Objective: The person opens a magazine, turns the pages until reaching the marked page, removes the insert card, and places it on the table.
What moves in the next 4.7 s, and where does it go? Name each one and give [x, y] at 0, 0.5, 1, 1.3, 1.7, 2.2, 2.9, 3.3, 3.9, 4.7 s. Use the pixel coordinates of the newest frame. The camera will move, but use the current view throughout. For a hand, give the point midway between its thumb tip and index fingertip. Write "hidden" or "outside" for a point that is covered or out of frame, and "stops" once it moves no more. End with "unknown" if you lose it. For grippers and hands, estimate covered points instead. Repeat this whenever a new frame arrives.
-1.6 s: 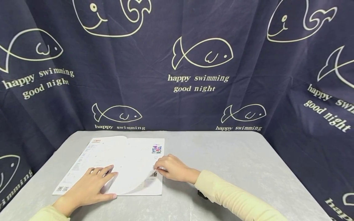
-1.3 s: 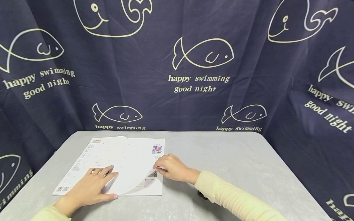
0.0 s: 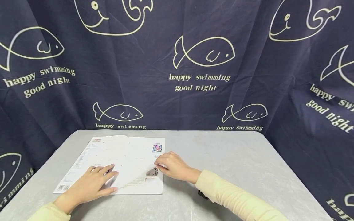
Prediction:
left hand: [120, 182] [120, 181] [118, 175] [117, 172] [118, 172] [119, 173] stops
right hand: [159, 167] [159, 162] [161, 164] [161, 168] [161, 173] [162, 177] [163, 181] stops

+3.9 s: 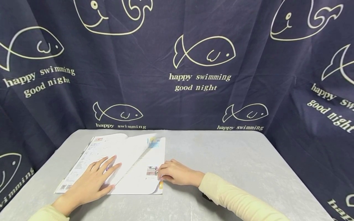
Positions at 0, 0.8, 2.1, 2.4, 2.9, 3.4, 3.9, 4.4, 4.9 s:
left hand: [120, 175] [120, 176] [118, 177] [117, 178] [115, 180] [120, 182] [122, 183] stops
right hand: [164, 181] [164, 180] [162, 176] [162, 176] [161, 175] [160, 174] [159, 172] [157, 169] [158, 169]

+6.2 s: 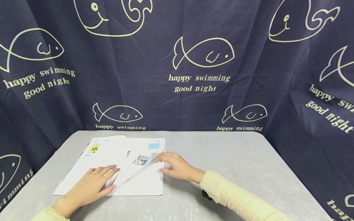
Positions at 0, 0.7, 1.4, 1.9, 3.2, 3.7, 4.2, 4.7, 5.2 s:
right hand: [160, 167] [161, 178] [162, 184] [162, 184] [162, 180] [162, 181] [163, 179] stops

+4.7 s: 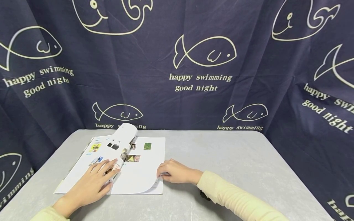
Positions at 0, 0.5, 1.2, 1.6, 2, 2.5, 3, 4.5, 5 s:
left hand: [118, 178] [116, 179] [119, 181] [120, 184] [120, 185] [120, 185] [120, 184] [118, 179] [118, 174]
right hand: [162, 179] [161, 179] [160, 175] [160, 174] [158, 171] [157, 169] [157, 169] [160, 164] [160, 173]

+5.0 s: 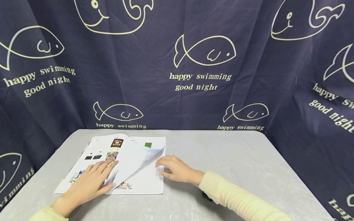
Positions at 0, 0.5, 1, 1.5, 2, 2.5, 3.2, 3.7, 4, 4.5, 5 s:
left hand: [119, 173] [118, 172] [118, 173] [120, 175] [120, 176] [119, 177] [119, 177] [119, 179] [118, 180] [118, 180] [121, 182]
right hand: [161, 172] [162, 179] [163, 181] [163, 182] [163, 181] [162, 180] [162, 180] [162, 180] [162, 180] [162, 180] [162, 177]

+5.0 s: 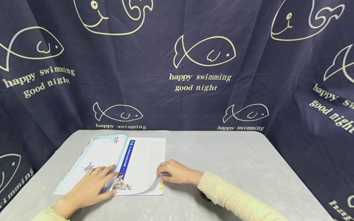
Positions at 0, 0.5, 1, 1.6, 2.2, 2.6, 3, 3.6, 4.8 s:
left hand: [121, 183] [121, 185] [122, 185] [122, 185] [122, 184] [122, 182] [120, 180] [117, 177] [118, 175]
right hand: [162, 178] [161, 176] [160, 171] [159, 169] [159, 168] [160, 163] [161, 163] [160, 172] [161, 184]

